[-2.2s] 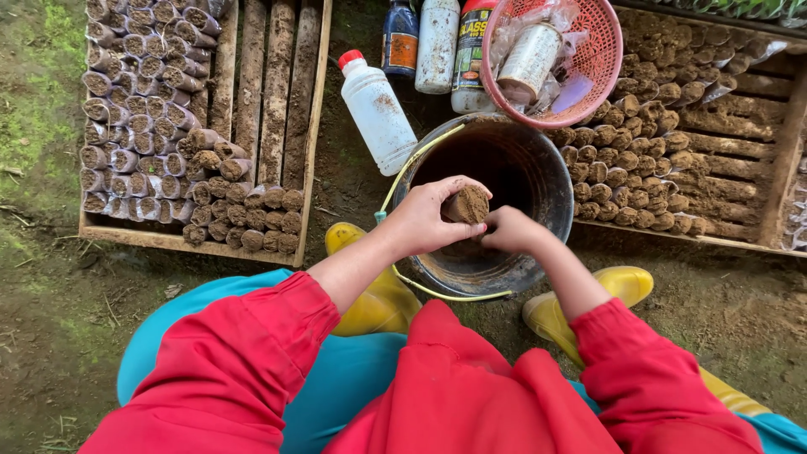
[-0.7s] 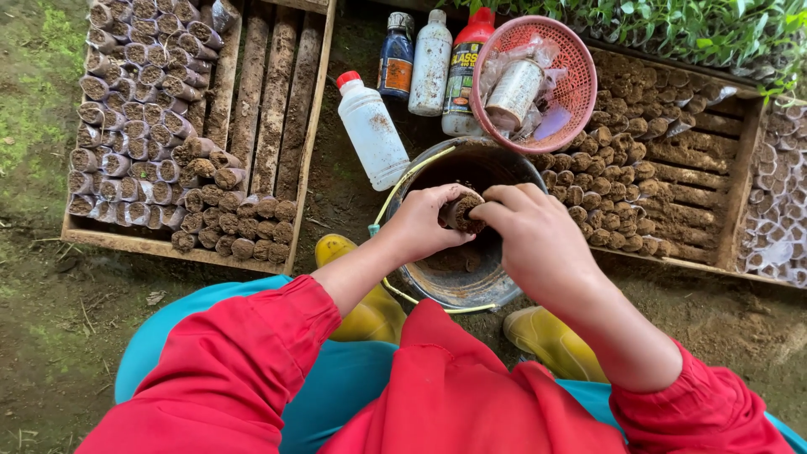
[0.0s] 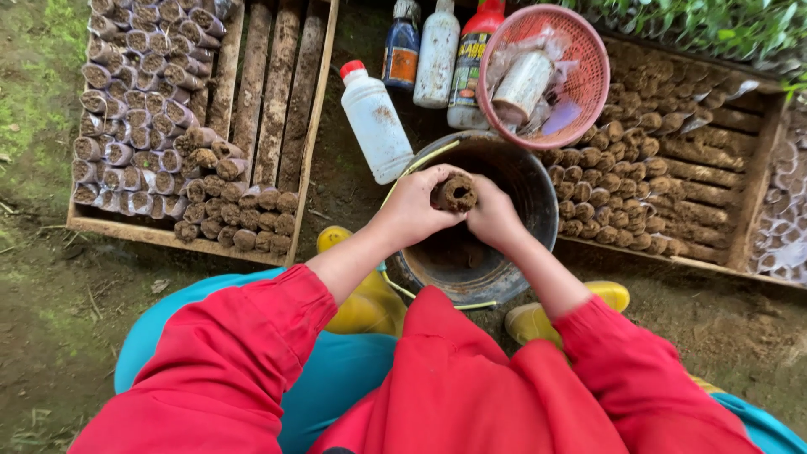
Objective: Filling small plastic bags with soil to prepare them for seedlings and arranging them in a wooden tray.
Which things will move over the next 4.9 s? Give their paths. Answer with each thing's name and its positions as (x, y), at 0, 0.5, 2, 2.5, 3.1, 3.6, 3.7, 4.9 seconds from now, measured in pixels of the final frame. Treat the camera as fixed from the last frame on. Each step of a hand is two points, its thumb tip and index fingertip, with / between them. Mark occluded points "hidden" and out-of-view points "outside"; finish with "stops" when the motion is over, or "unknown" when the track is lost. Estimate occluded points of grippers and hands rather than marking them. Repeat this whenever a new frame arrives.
small plastic seedling bag: (455, 194) (452, 196) hidden (703, 180) (646, 189) (638, 194) (637, 196) hidden
left hand: (467, 216)/(471, 177) (461, 216)/(467, 180) (461, 241)/(475, 199) (496, 220)/(480, 229) (445, 235)/(444, 223) (440, 240)/(443, 223) (440, 240)/(441, 222) (392, 290)/(392, 259)
right hand: (469, 209)/(459, 178) (464, 248)/(459, 243) (492, 246)/(500, 232) (706, 202)/(694, 183) (648, 204)/(649, 191) (650, 211)/(637, 187) (657, 210)/(644, 183) (467, 202)/(462, 191)

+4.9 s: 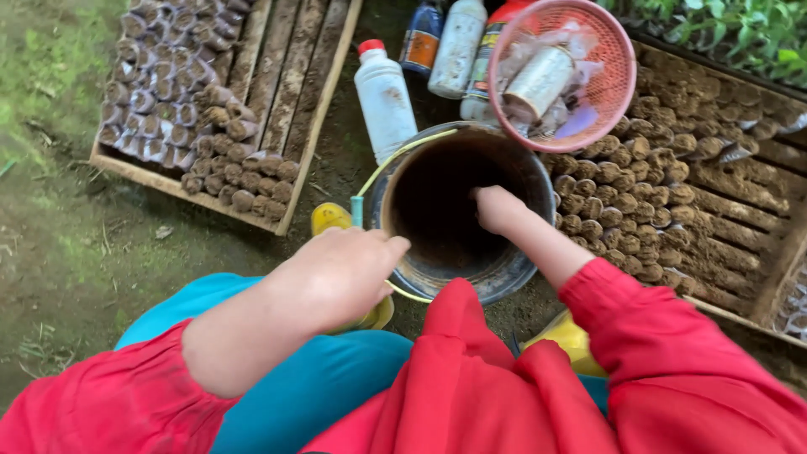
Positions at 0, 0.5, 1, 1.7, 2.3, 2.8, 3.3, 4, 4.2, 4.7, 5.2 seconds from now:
small plastic seedling bag: hidden (440, 227) (454, 226) (448, 221) (450, 211) (445, 224) (443, 221) (444, 219) (444, 219) (447, 216) (448, 212)
left hand: (383, 287)/(389, 257) (378, 282)/(385, 258) (443, 236)/(436, 208) (435, 223)/(441, 203) (436, 215)/(440, 220) (435, 222)/(446, 216) (436, 226)/(446, 216) (436, 225)/(448, 208) (437, 227)/(445, 208) (438, 227)/(445, 209) (444, 222)/(452, 206)
right hand: (481, 215)/(478, 204) (440, 232)/(436, 219) (457, 232)/(462, 199) (458, 230)/(464, 222) (465, 210)/(466, 204) (456, 257)/(461, 249) (467, 233)/(470, 213) (458, 232)/(461, 206) (456, 234)/(458, 207) (443, 245)/(443, 208) (469, 230)/(457, 212)

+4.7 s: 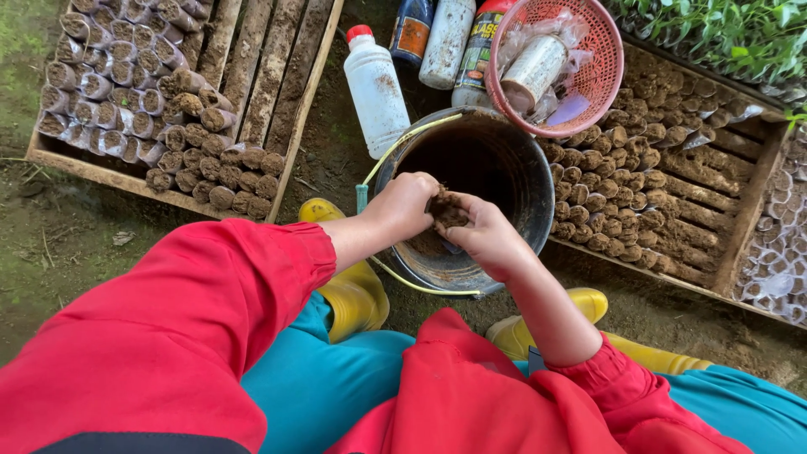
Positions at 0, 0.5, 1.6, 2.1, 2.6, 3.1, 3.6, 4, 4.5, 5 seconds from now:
left hand: (430, 217)/(435, 199) (436, 212)/(441, 195) (436, 214)/(445, 198) (432, 210)/(443, 197) (434, 209)/(447, 193) (442, 214)/(454, 190) (444, 214)/(469, 173) (446, 218)/(459, 192) (442, 222)/(454, 193) (441, 218)/(450, 196)
right hand: (438, 234)/(435, 197) (450, 222)/(436, 204) (453, 210)/(452, 196) (458, 214)/(458, 191) (466, 202)/(465, 177) (457, 200)/(460, 176) (462, 202)/(475, 158) (424, 217)/(427, 192) (455, 228)/(450, 218) (470, 212)/(453, 193)

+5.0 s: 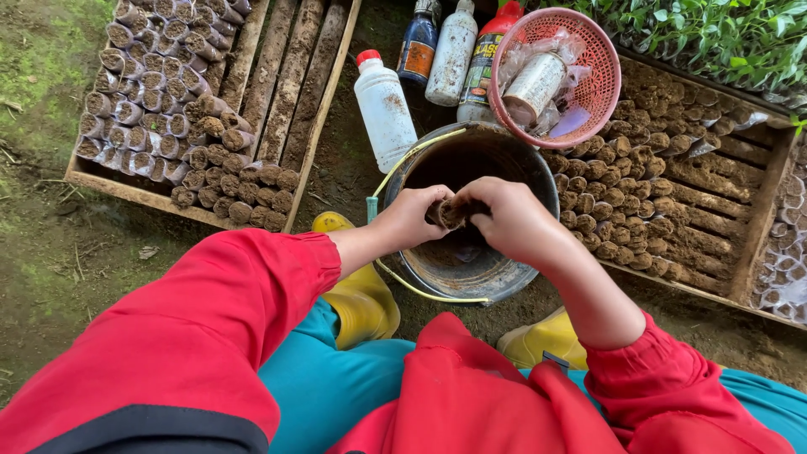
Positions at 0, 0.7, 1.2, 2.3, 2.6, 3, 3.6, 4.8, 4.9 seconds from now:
left hand: (447, 230)/(455, 209) (444, 224)/(458, 201) (448, 230)/(455, 203) (453, 232)/(462, 203) (456, 229)/(463, 201) (457, 229)/(461, 198) (454, 229)/(462, 197) (457, 224)/(453, 191) (460, 227)/(454, 187)
right hand: (475, 224)/(457, 205) (441, 231)/(427, 231) (456, 234)/(463, 221) (463, 217)/(466, 195) (478, 221)/(471, 196) (475, 217)/(457, 192) (444, 249)/(431, 246) (470, 236)/(447, 187) (465, 234)/(443, 190)

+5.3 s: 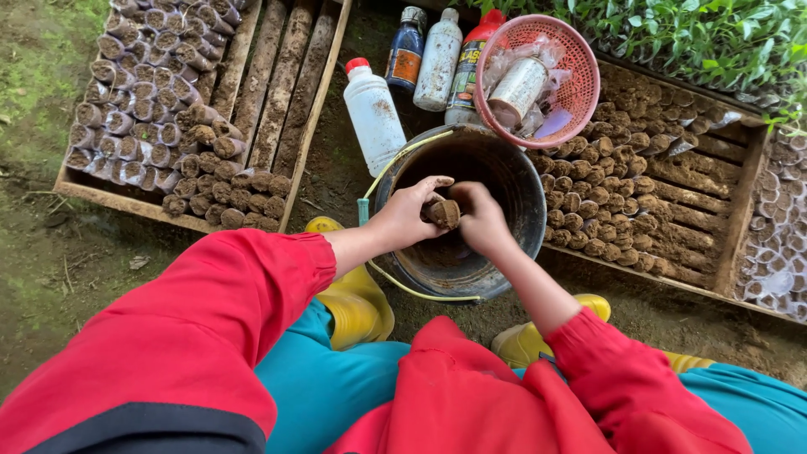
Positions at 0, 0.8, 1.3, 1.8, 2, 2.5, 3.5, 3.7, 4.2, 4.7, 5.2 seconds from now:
small plastic seedling bag: (441, 213) (441, 214) (442, 214) (429, 216) (433, 217) (436, 216) (449, 219) (454, 224) (468, 230) (483, 227) (493, 236)
left hand: (448, 226)/(450, 180) (445, 232)/(451, 204) (444, 229)/(447, 200) (447, 234)/(448, 190) (445, 235)/(447, 187) (450, 233)/(450, 180) (442, 236)/(452, 178) (437, 232)/(452, 182) (445, 228)/(427, 246) (476, 203)/(468, 215) (472, 201)/(467, 215)
right hand: (474, 223)/(453, 187) (473, 217)/(465, 201) (476, 216)/(445, 189) (454, 230)/(432, 198) (464, 233)/(440, 193) (465, 232)/(440, 193) (454, 242)/(446, 197) (455, 237)/(449, 207) (465, 246)/(462, 212) (480, 241)/(480, 209) (488, 250)/(489, 219)

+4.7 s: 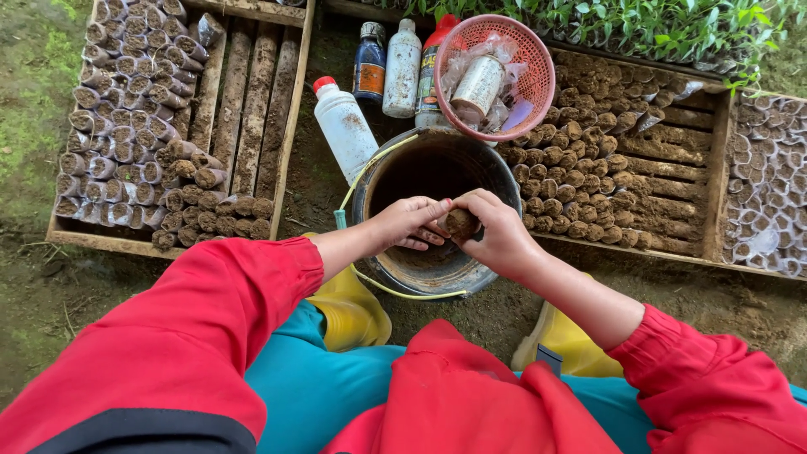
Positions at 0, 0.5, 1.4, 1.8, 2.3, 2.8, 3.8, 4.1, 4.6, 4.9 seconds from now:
small plastic seedling bag: (458, 223) (467, 231) (552, 276) (656, 229) (648, 208) (602, 205) hidden hidden hidden hidden
left hand: (448, 201)/(445, 214) (445, 199)/(444, 215) (428, 268)/(436, 265) (474, 278)/(459, 271) (500, 282)/(498, 285) (517, 261)/(522, 264) (381, 255)/(391, 246) (349, 246)/(357, 227) (370, 235)/(381, 222) (376, 210)/(379, 185)
right hand: (457, 237)/(451, 206) (464, 245)/(460, 214) (570, 298)/(546, 261) (666, 252)/(655, 215) (651, 223)/(643, 198) (613, 221)/(602, 200) (593, 222)/(562, 204) (462, 225)/(447, 213) (426, 236)/(417, 233) (413, 202)/(407, 195)

